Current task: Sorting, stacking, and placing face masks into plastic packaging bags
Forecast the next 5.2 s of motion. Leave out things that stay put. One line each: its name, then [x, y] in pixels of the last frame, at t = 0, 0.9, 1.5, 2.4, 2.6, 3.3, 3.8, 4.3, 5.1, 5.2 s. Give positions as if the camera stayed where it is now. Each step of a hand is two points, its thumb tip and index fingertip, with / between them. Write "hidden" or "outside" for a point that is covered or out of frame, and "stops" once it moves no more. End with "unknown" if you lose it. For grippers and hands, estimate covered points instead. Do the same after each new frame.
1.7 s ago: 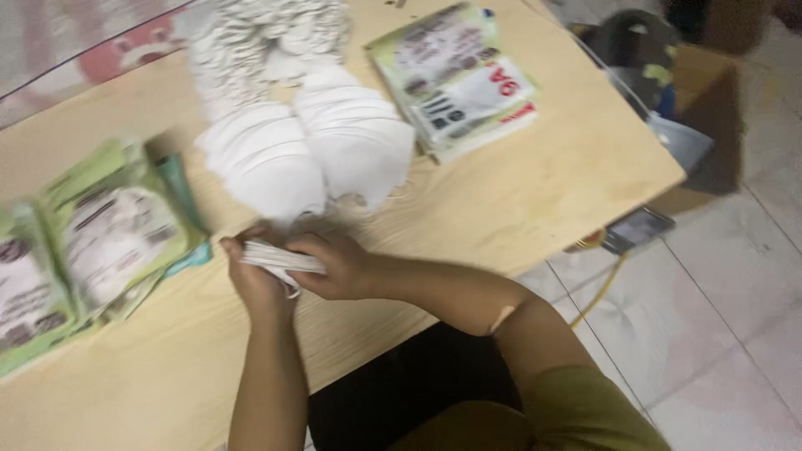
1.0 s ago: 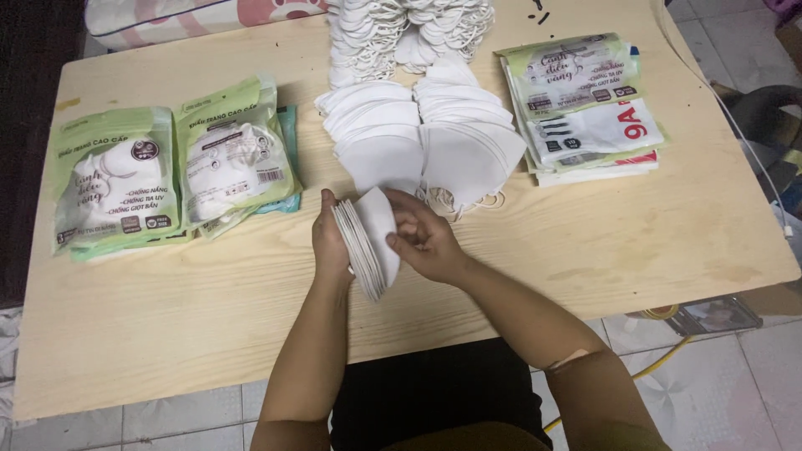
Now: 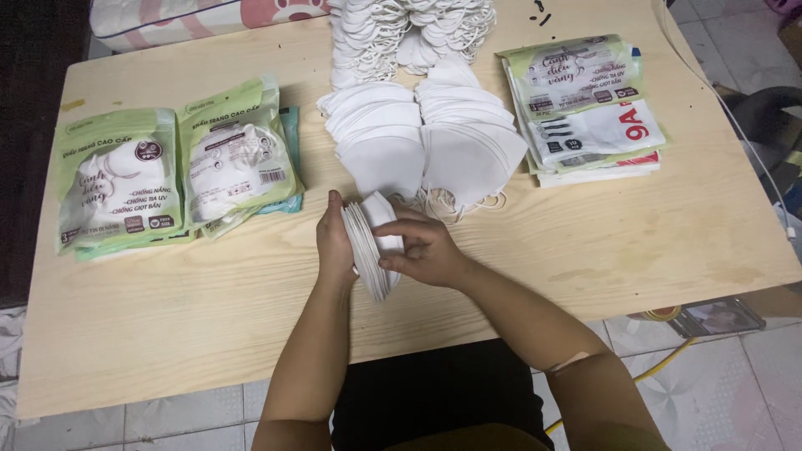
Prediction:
right hand: [378, 258]/[375, 228] [380, 253]/[375, 225] [387, 244]/[378, 225] [387, 238]/[381, 213] [387, 240]/[375, 220] [380, 256]/[374, 224] [390, 239]/[376, 210] [386, 248]/[378, 221] [388, 245]/[385, 203] [388, 260]/[395, 192]

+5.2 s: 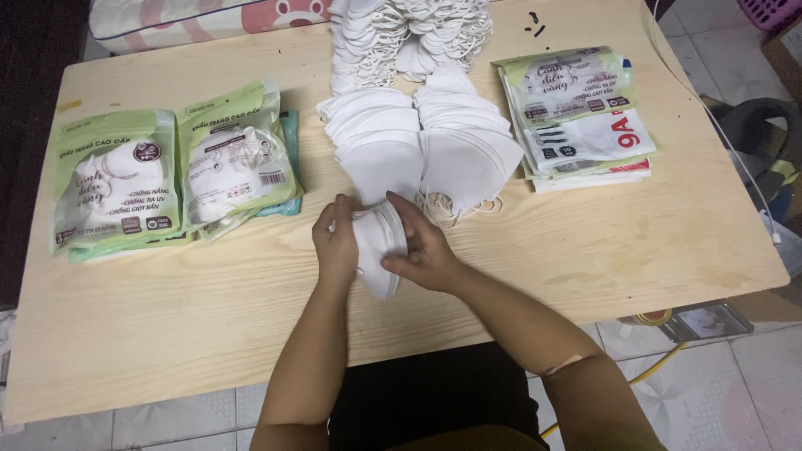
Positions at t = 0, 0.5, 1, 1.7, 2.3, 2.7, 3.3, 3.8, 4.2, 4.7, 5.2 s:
stack of white face masks: [380, 246] [396, 210] [410, 233] [387, 225] [348, 224] [260, 254] [483, 232] [590, 259] [578, 247] [424, 288] [453, 297]
green plastic mask bag: [561, 85] [561, 85] [561, 85] [561, 85] [581, 79] [457, 244] [331, 356] stops
left hand: [343, 198]/[357, 217] [386, 233]/[386, 198] [395, 264]/[402, 235] [385, 255]/[385, 249] [362, 251]/[360, 239] [290, 274]/[281, 255] [473, 274]/[472, 251] [575, 287]/[569, 263] [562, 279]/[555, 256] [419, 324]/[414, 298] [414, 346]/[391, 304]
right hand: [386, 264]/[393, 196] [425, 207]/[445, 165] [432, 264]/[435, 208] [523, 177]/[516, 164] [607, 140]/[596, 113] [401, 314]/[394, 278] outside outside outside/[348, 443] [509, 326]/[513, 294] [456, 306]/[449, 275]

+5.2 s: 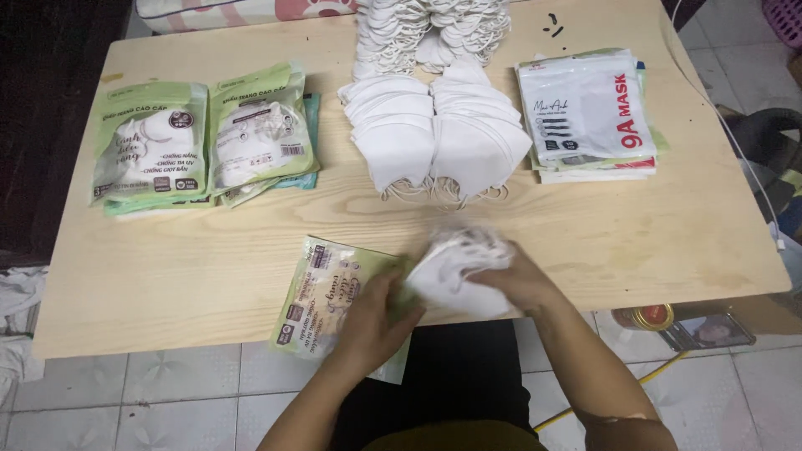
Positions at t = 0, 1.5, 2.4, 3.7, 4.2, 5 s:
stack of white face masks: [461, 272] [408, 277] [403, 279] [391, 274] stops
green plastic mask bag: [345, 307] [334, 269] [316, 276] [394, 271] stops
left hand: [422, 310]/[402, 271] [387, 274]/[385, 256] [371, 269]/[370, 247] [387, 287]/[378, 252] [419, 304]/[409, 259] [436, 346]/[420, 270]
right hand: [463, 279]/[459, 251] [408, 284]/[405, 253] [401, 286]/[390, 265] [418, 250]/[415, 243] [397, 308]/[398, 250] [444, 327]/[431, 308]

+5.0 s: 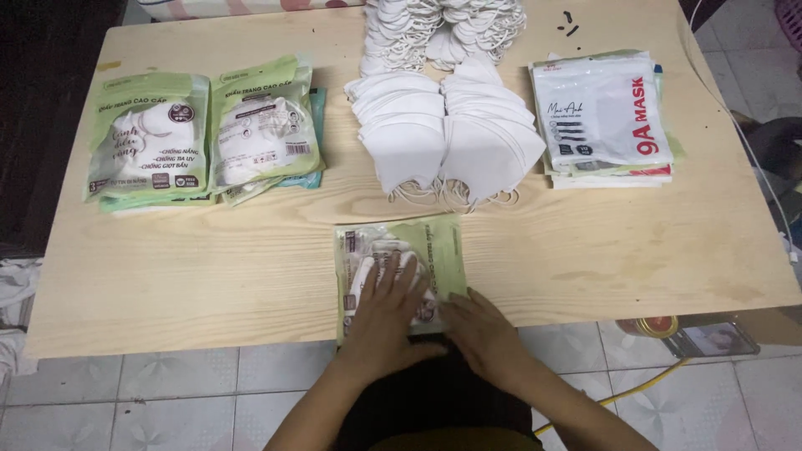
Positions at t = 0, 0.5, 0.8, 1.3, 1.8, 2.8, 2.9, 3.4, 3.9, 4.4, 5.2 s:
stack of white face masks: [396, 283] [395, 288] [376, 297] [369, 299] [350, 294] [253, 125] stops
green plastic mask bag: [401, 276] [404, 282] [375, 276] [370, 284] [345, 277] [256, 114] stops
white folded face mask: [491, 155] [491, 155] [491, 155] [491, 155] [491, 155] [491, 155] [491, 155] [477, 153] [489, 160] [443, 201] [436, 199]
white folded face mask: hidden hidden hidden hidden hidden hidden hidden hidden hidden [501, 140] [481, 155]
left hand: [442, 353]/[428, 275] [381, 327]/[389, 286] [324, 282]/[338, 268] [310, 268]/[323, 270] [278, 263]/[289, 255] [251, 290]/[254, 276] [284, 275]/[285, 259] [409, 168]/[416, 162] [401, 170]/[406, 161] [414, 182]/[424, 173] [402, 179]/[412, 174]
right hand: [450, 334]/[438, 314] [463, 333]/[527, 233] [399, 300]/[442, 197] [404, 254]/[402, 252] [378, 301]/[374, 278] [311, 109]/[321, 97] [383, 134]/[385, 124] [478, 160]/[497, 133] [496, 160]/[504, 151] [470, 171]/[477, 153] [491, 148]/[493, 140]

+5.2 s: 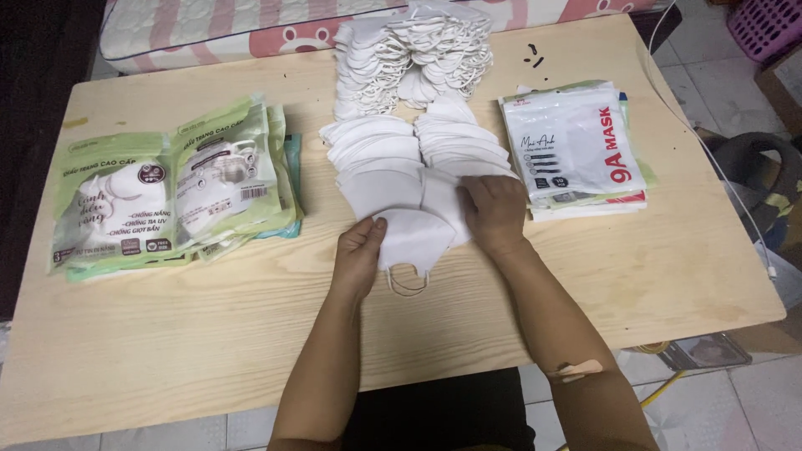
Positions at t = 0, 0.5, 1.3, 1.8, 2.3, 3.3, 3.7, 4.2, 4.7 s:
white folded face mask: [414, 241] [411, 239] [413, 243] [413, 257] [414, 255] [416, 258] [415, 257] stops
white folded face mask: [454, 197] [464, 196] [509, 257] [423, 253] [421, 251] hidden hidden hidden hidden
white folded face mask: hidden hidden [466, 186] [466, 186] [455, 191] [424, 253] [420, 252] [418, 248] [416, 247]
white folded face mask: hidden hidden hidden hidden hidden [476, 185] [476, 185] [460, 189] [482, 188]
left hand: [377, 223]/[387, 217] [375, 222]/[385, 219] [375, 222]/[387, 217] [393, 218]/[401, 231] [383, 232]/[393, 228] [389, 226]/[400, 220] [386, 230]/[395, 222] [383, 228]/[389, 218] [379, 226]/[385, 217]
right hand: [463, 188]/[464, 181] [495, 177]/[501, 173] [477, 217]/[482, 209] [431, 222]/[431, 214] [446, 197]/[454, 185] [424, 227]/[425, 221] [428, 222]/[427, 213] [470, 194]/[486, 164] [501, 181]/[519, 168]

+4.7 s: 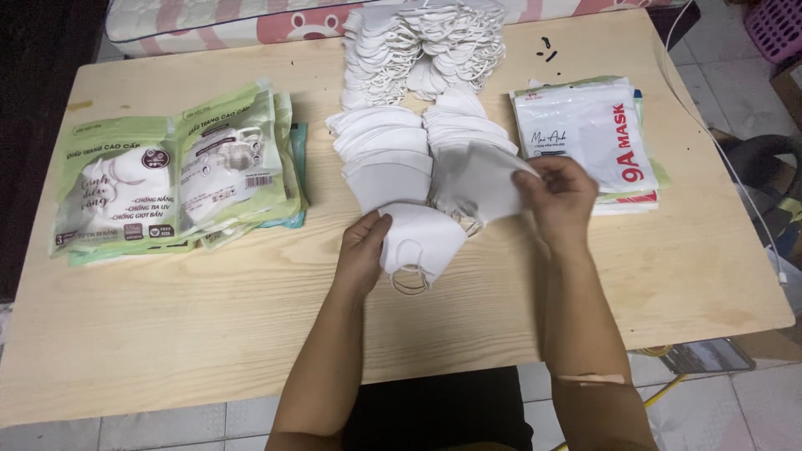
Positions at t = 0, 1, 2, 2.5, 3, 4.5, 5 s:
white folded face mask: [491, 182] [429, 241] [432, 245] [427, 242] [426, 241] hidden hidden
white folded face mask: hidden [474, 174] [474, 174] [474, 174] [467, 185] [431, 244] [438, 236]
left hand: [385, 217]/[392, 209] [390, 214]/[400, 206] [390, 217]/[403, 209] [390, 224]/[397, 213] [390, 224]/[396, 211] [399, 219]/[409, 210] [394, 218]/[401, 205]
right hand: [511, 175]/[530, 162] [442, 213]/[450, 203] [439, 218]/[442, 208] [472, 184]/[483, 164] [481, 183]/[479, 172] [438, 220]/[440, 207] [460, 215]/[464, 203]

